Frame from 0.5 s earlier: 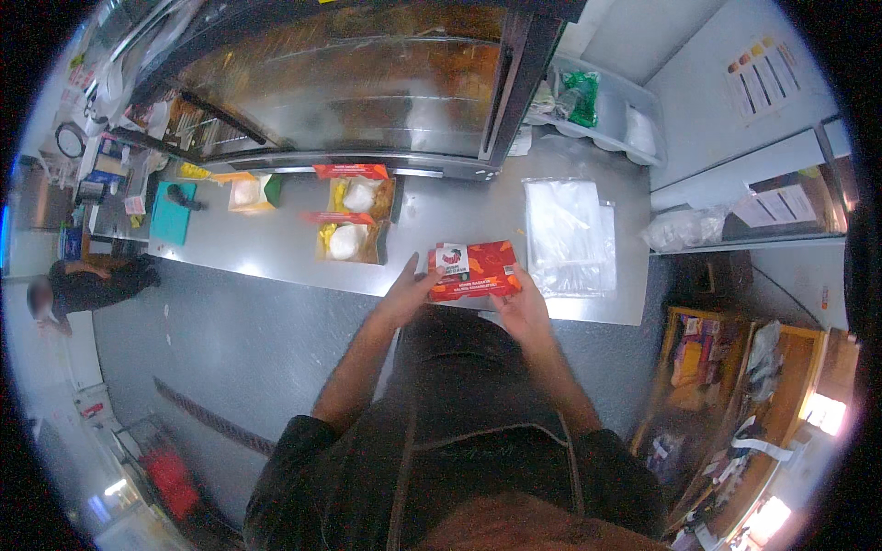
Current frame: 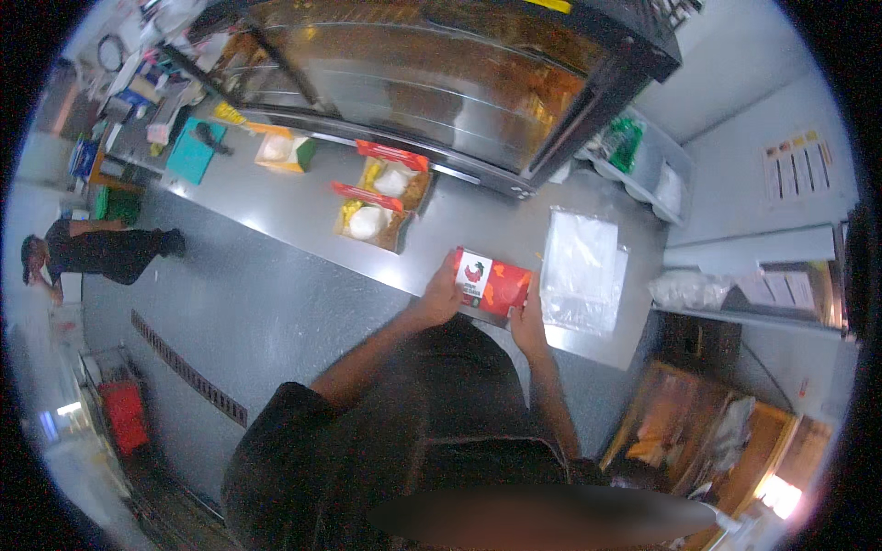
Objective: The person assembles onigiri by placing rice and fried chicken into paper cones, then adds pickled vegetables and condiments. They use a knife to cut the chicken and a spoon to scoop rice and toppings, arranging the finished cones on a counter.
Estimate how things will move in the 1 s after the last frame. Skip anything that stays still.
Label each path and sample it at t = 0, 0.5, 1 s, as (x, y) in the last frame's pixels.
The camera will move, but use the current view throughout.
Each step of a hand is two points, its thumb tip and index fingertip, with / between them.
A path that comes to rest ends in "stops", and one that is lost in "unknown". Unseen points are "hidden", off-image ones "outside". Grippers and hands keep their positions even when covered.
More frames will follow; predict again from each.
left hand: (460, 286)/(457, 248) (484, 261)/(485, 259) (482, 249)/(466, 225)
right hand: (515, 307)/(535, 269) (506, 262)/(506, 263) (515, 262)/(525, 241)

